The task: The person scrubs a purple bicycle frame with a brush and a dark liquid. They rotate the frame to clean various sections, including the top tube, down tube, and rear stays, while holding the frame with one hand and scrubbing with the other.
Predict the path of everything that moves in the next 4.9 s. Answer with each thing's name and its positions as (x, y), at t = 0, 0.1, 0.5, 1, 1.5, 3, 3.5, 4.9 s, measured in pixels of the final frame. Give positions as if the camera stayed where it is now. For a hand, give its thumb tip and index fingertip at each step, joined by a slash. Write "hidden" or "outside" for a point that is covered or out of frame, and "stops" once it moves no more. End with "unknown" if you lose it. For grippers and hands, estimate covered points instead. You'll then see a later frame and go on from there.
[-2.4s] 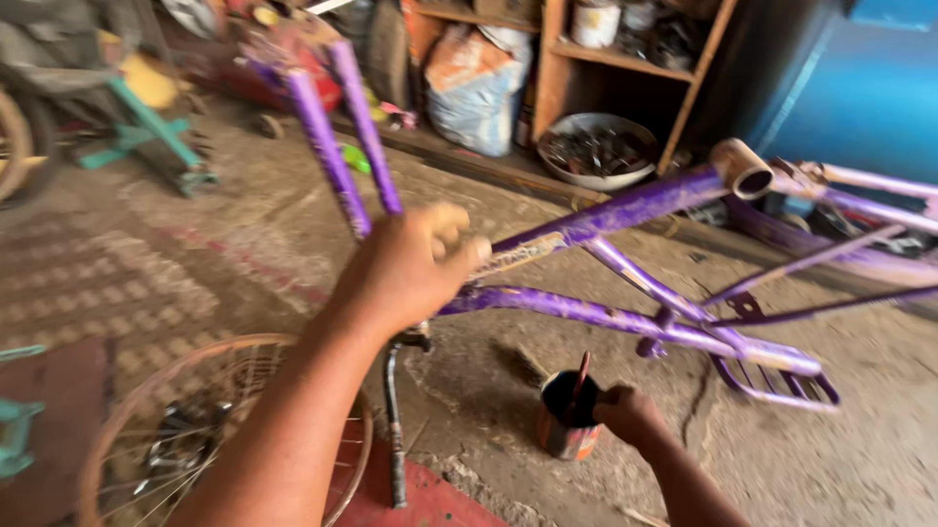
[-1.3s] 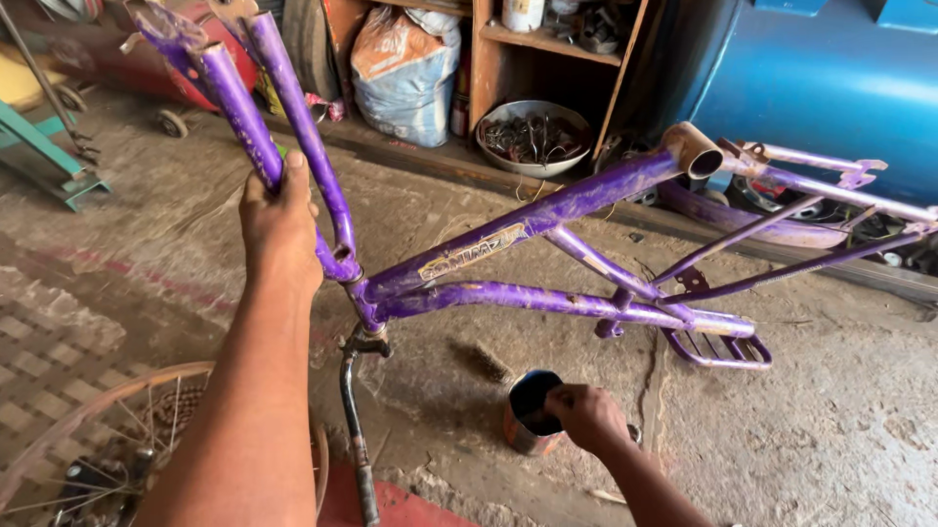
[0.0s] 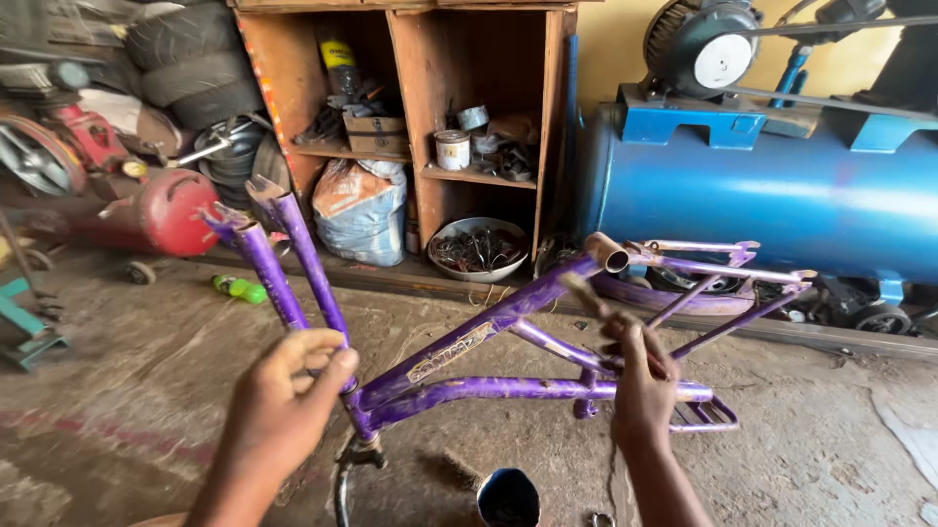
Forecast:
purple bicycle frame: (506, 313) (506, 313) (506, 313) (506, 313) (506, 313) (486, 339) (488, 345) (518, 331)
red-handled paintbrush: (601, 310) (619, 309) (520, 359) (631, 264) (641, 243) (399, 429) (397, 452) (575, 419)
left hand: (351, 354)/(340, 337) (345, 341)/(337, 330) (366, 323)/(355, 315) (388, 318)/(376, 308) (409, 323)/(395, 314) (311, 353)/(305, 349) (315, 349)/(308, 349) (331, 347)/(297, 332)
right hand: (633, 330)/(615, 322) (628, 333)/(620, 319) (538, 370)/(524, 371) (628, 262)/(624, 260) (636, 241)/(642, 240) (387, 450)/(381, 440) (377, 475)/(375, 469) (560, 422)/(551, 412)

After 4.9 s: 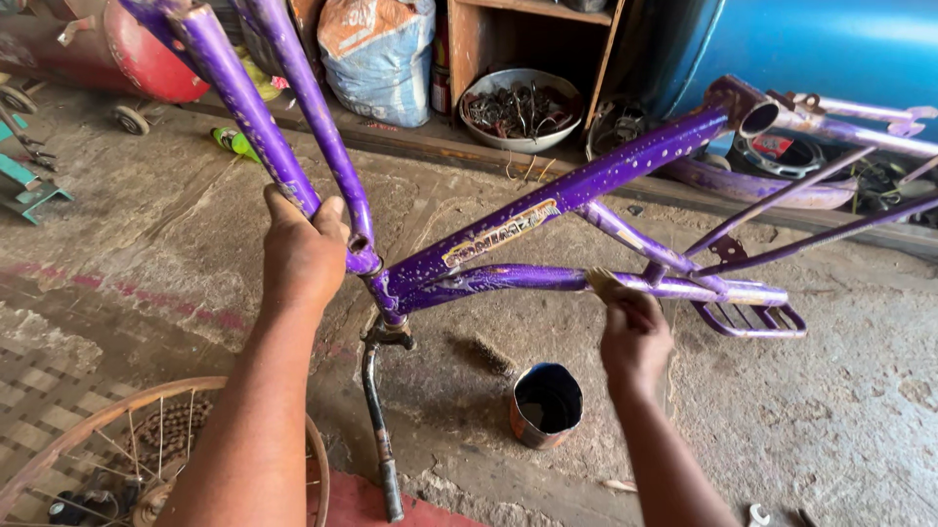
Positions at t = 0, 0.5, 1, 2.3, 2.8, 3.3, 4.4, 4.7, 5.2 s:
red-handled paintbrush: (623, 297) (649, 293) (628, 306) (633, 237) (633, 241) (688, 269) (676, 308) (699, 305) (691, 319)
left hand: (336, 203)/(290, 183) (327, 204)/(295, 190) (327, 204)/(301, 194) (335, 203)/(294, 196) (363, 133)/(244, 88) (411, 162)/(375, 147) (488, 192)/(456, 171) (479, 201)/(449, 176) (483, 204)/(456, 180)
right hand: (606, 300)/(596, 289) (646, 301)/(648, 285) (629, 321)/(627, 309) (629, 258)/(634, 246) (626, 257)/(630, 249) (675, 267)/(684, 255) (672, 322)/(671, 310) (695, 321)/(691, 310) (683, 329)/(680, 321)

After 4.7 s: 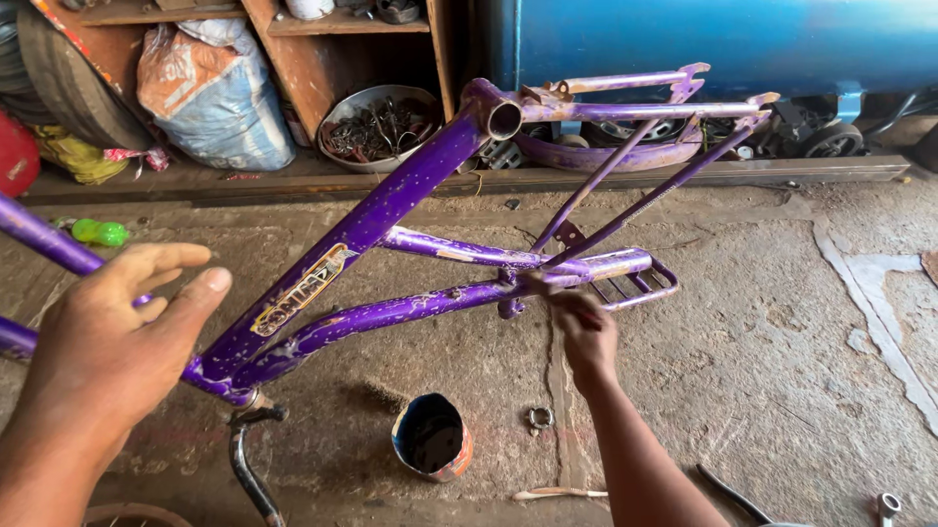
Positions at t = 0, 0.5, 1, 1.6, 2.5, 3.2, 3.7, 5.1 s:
red-handled paintbrush: (561, 294) (555, 310) (469, 312) (306, 314) outside outside (122, 373) outside
left hand: (223, 278)/(196, 253) (237, 277)/(211, 253) (203, 259)/(178, 245) outside outside outside outside outside
right hand: (561, 311)/(555, 301) (550, 322)/(546, 315) (431, 447)/(426, 446) (335, 301)/(316, 294) outside outside (102, 386)/(101, 382) outside

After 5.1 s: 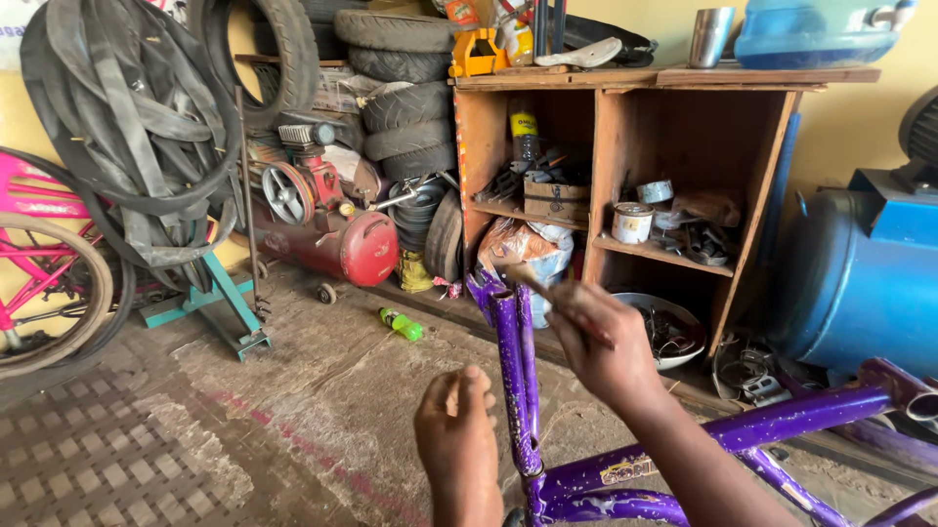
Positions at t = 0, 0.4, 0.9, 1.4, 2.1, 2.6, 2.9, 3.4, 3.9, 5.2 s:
red-handled paintbrush: (557, 300) (537, 244) (528, 251) (567, 353) (587, 329) (567, 269) (578, 259) (583, 288) (580, 323) outside
left hand: (473, 369)/(484, 376) (488, 369)/(501, 381) (491, 364)/(503, 382) (482, 365)/(493, 376) (486, 369)/(496, 382) (484, 373)/(490, 380) (476, 367)/(483, 378) (477, 363)/(483, 376) (480, 366)/(488, 379) (464, 358)/(473, 371)
right hand: (548, 316)/(546, 306) (521, 255)/(515, 240) (529, 266)/(522, 260) (561, 361)/(556, 359) (594, 336)/(597, 339) (570, 262)/(563, 266) (590, 248)/(579, 254) (575, 289)/(568, 306) (568, 331)/(565, 339) outside/(527, 510)

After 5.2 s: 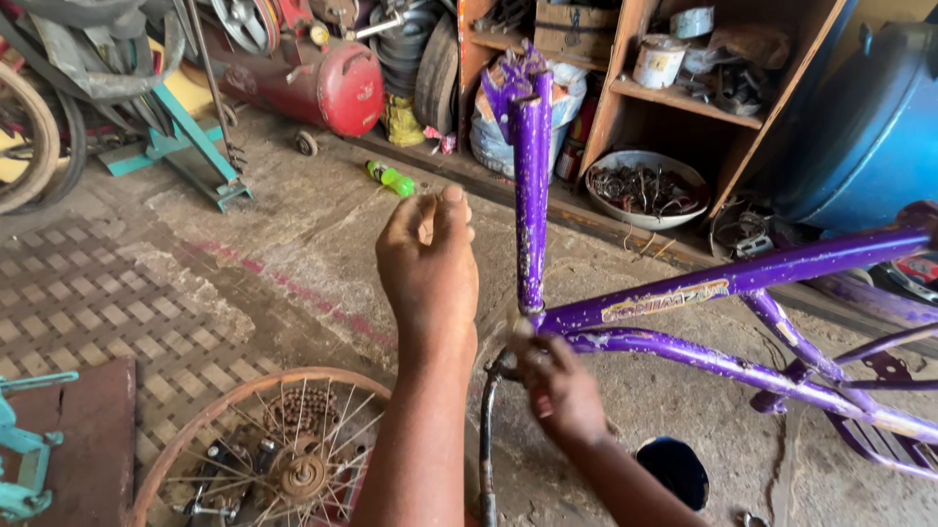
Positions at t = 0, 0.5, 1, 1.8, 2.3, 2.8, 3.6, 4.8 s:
purple bicycle frame: (743, 278) (743, 278) (743, 278) (743, 278) (695, 273) (708, 272) (707, 272) hidden
red-handled paintbrush: (532, 363) (678, 357) (644, 372) (858, 377) (751, 305) (622, 331) (895, 240) (721, 427)
left hand: (451, 188)/(462, 206) (491, 187)/(498, 200) (555, 190)/(555, 207) (567, 177)/(537, 158) (515, 192)/(469, 191) (530, 200)/(461, 189) (497, 200)/(482, 208) unknown
right hand: (532, 375)/(513, 348) (669, 372)/(669, 360) (640, 387)/(629, 383) (866, 376)/(859, 371) (741, 315)/(738, 302) (619, 333)/(619, 333) (889, 253)/(884, 259) (726, 414)/(717, 417)

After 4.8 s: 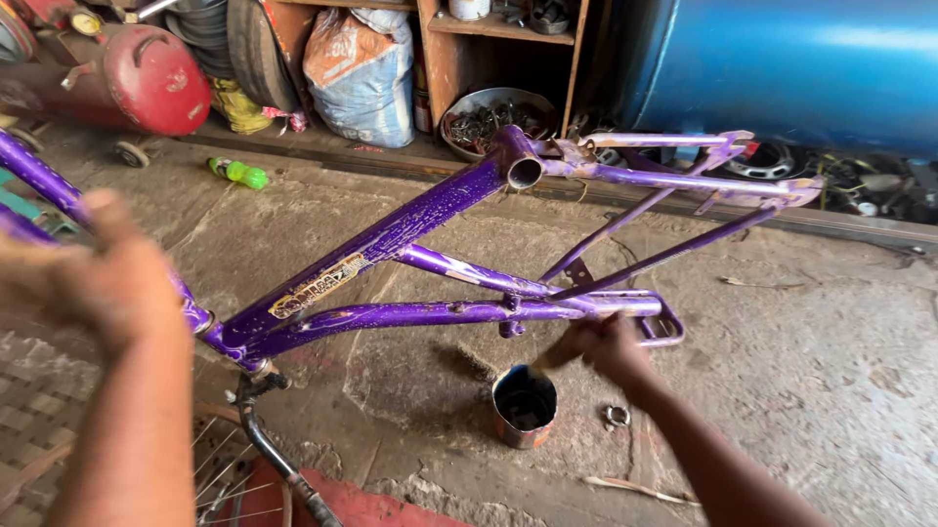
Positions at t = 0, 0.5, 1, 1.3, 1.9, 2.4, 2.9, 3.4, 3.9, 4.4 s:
red-handled paintbrush: (575, 346) (591, 359) (795, 258) (653, 233) (647, 177) (611, 106) (608, 139) (643, 231) (679, 189) (746, 168)
right hand: (576, 332)/(572, 337) (610, 345)/(598, 354) (799, 261)/(798, 239) (640, 226)/(648, 210) (630, 178)/(641, 162) (587, 119)/(585, 103) (583, 156)/(590, 141) (645, 230)/(658, 218) (669, 192)/(670, 191) (744, 165)/(735, 183)

